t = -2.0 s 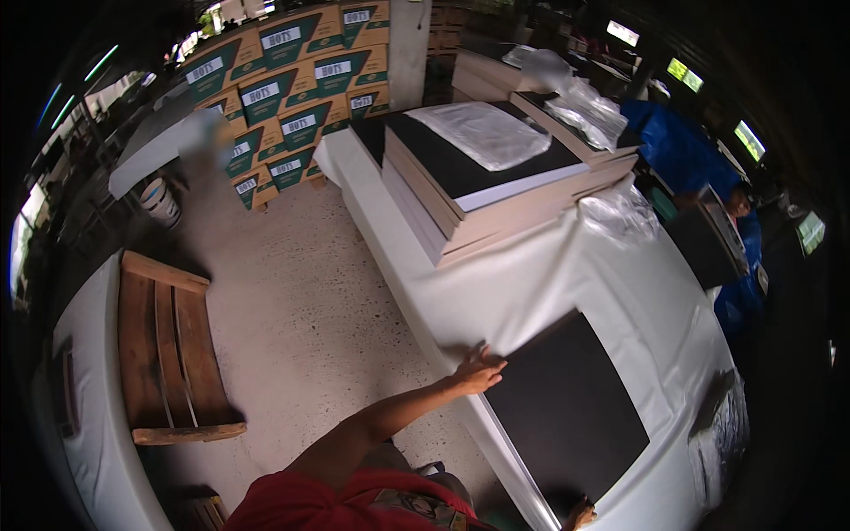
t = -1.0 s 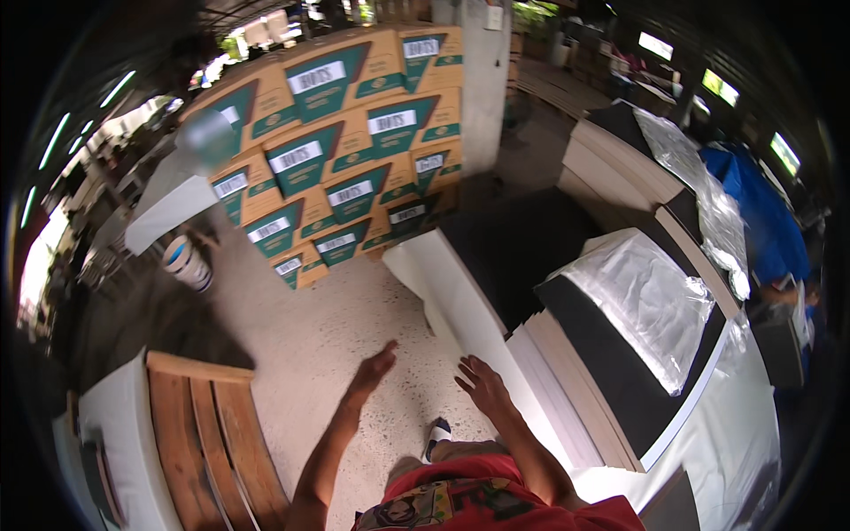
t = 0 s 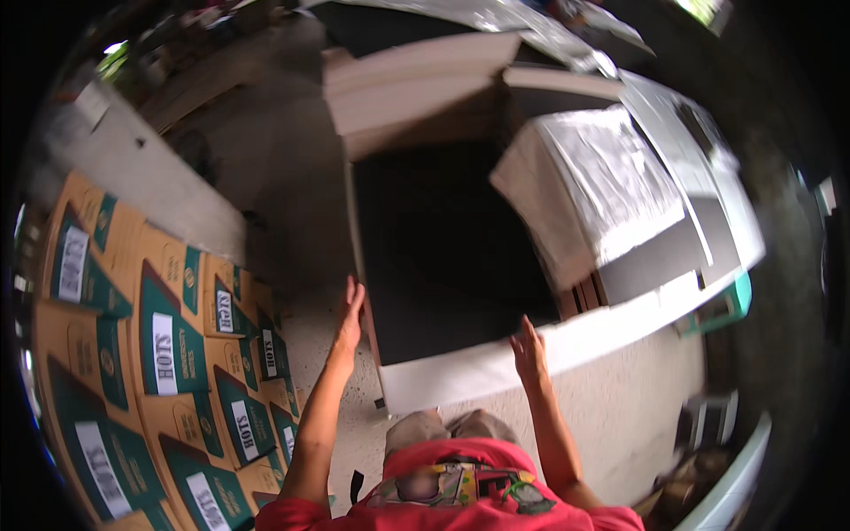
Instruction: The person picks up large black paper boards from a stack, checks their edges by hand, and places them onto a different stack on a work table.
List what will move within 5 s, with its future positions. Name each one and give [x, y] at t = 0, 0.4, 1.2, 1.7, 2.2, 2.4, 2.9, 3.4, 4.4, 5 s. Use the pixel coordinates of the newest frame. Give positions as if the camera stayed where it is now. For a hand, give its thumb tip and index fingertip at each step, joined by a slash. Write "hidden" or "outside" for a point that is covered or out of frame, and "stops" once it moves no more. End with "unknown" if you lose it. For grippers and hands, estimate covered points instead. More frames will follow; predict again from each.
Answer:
thick stack of black paper boards: [445, 252] [457, 282] [507, 364] [499, 364] [505, 375] [557, 406] [680, 488] [747, 414] [758, 230] [792, 228]
left hand: [358, 286]/[349, 275] [361, 301]/[363, 287] [417, 271]/[414, 247] [409, 241]/[423, 232] [422, 279]/[417, 263] [452, 318]/[447, 302] [564, 394]/[567, 369] [687, 340]/[683, 304] [696, 156]/[688, 141] [781, 237]/[780, 233]
right hand: [520, 327]/[520, 323] [492, 348]/[491, 356] [578, 399]/[563, 396] [573, 402]/[560, 396] [575, 398]/[558, 400] [591, 417]/[578, 420] [671, 517]/[675, 507] [718, 500]/[721, 497] [771, 279]/[772, 277] [769, 272]/[775, 262]

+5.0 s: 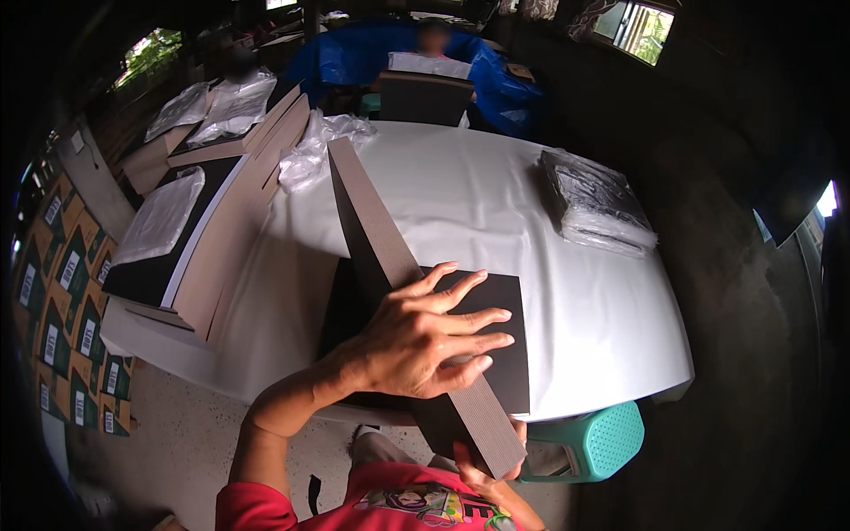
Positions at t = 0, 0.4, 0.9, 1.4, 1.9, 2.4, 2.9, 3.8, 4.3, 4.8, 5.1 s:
thick stack of black paper boards: [414, 312] [435, 373] [428, 389] [428, 387] [431, 391] [429, 390] [431, 391] [445, 402] [431, 392] [435, 391] [448, 400]
left hand: [476, 357]/[501, 343] [437, 350]/[468, 325] [430, 342]/[465, 326] [426, 352]/[459, 322] [430, 354]/[463, 323] [429, 352]/[462, 322] [436, 349]/[463, 320] unknown
right hand: [448, 445]/[479, 428] [463, 497]/[486, 442] [475, 473]/[475, 446] [478, 466]/[478, 444] [481, 470]/[487, 444] [477, 462]/[486, 444] stops

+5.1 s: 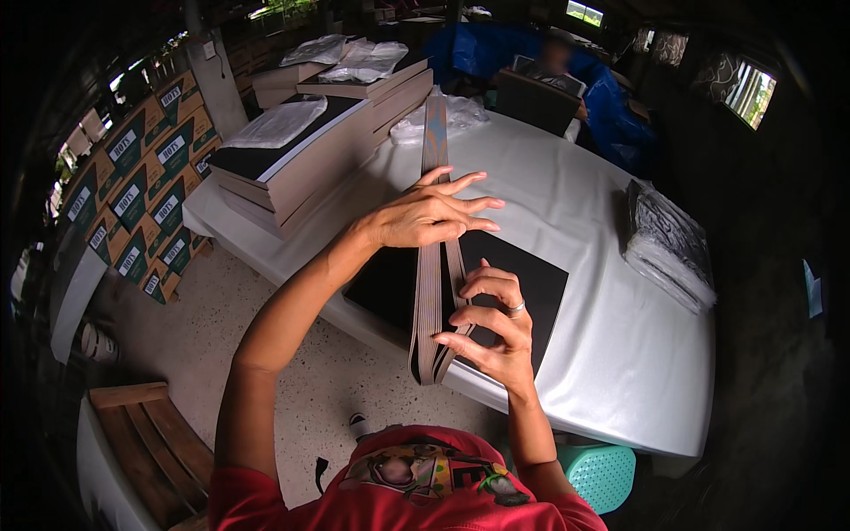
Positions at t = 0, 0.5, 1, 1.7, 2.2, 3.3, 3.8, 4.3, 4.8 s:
thick stack of black paper boards: [437, 259] [436, 257] [438, 257] [439, 257] [439, 256] [442, 258] [445, 258] [452, 230] [470, 245]
right hand: [435, 344]/[452, 322] [437, 346]/[446, 323] [434, 344]/[450, 322] [430, 347]/[445, 321] [431, 344]/[446, 321] [430, 347]/[443, 322] [430, 346]/[440, 311] [416, 362]/[464, 312] [481, 341]/[523, 343]

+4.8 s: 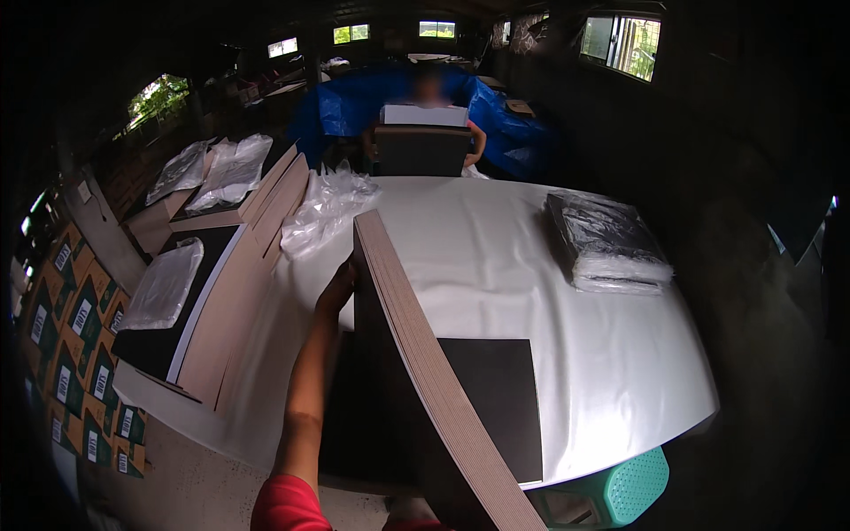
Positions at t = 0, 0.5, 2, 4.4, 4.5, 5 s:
thick stack of black paper boards: [418, 372] [463, 373] [625, 387] [633, 392] [630, 397] [630, 402]
left hand: [348, 255]/[360, 248] [420, 254]/[434, 264] [518, 494]/[532, 486] [617, 320]/[612, 312] [611, 331]/[608, 322] [632, 324]/[628, 336]
right hand: [481, 478]/[520, 455] [563, 490]/[575, 489] [657, 422]/[658, 421] [665, 452]/[650, 468] [668, 463]/[652, 478] [653, 491]/[643, 489]

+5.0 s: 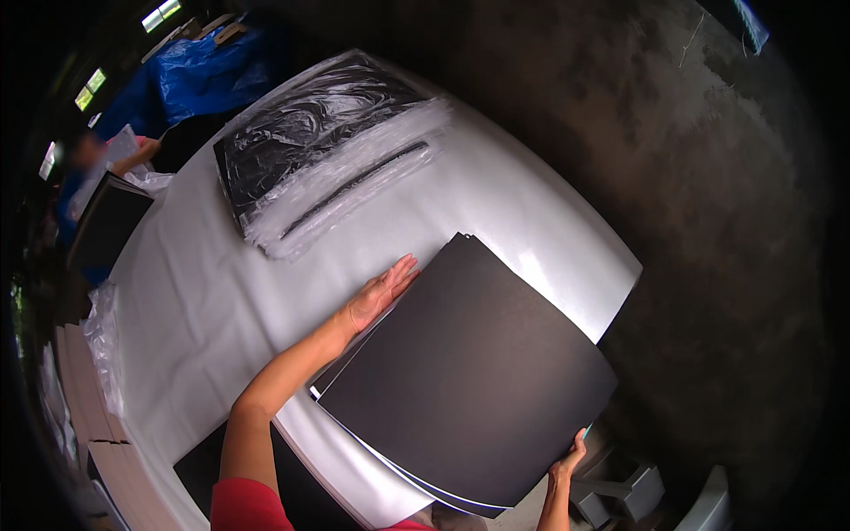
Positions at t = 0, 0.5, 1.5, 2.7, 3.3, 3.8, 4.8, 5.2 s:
thick stack of black paper boards: [465, 372] [475, 376] [523, 467] outside outside outside hidden hidden
left hand: [389, 268]/[414, 263] [394, 335]/[404, 296] [279, 314]/[288, 306] [632, 485]/[628, 476] outside unknown
right hand: [584, 430]/[572, 422] [604, 425]/[593, 421] [630, 463]/[637, 430] outside outside outside unknown

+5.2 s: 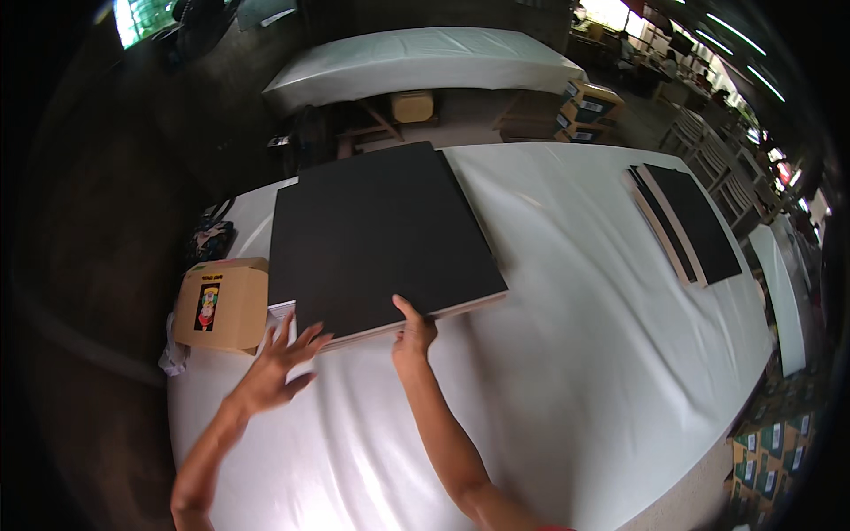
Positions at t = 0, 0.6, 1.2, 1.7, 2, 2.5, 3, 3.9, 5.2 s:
left hand: [310, 376]/[327, 336] outside/[386, 519] outside unknown
right hand: [395, 297]/[412, 296] [408, 390]/[414, 386] outside unknown

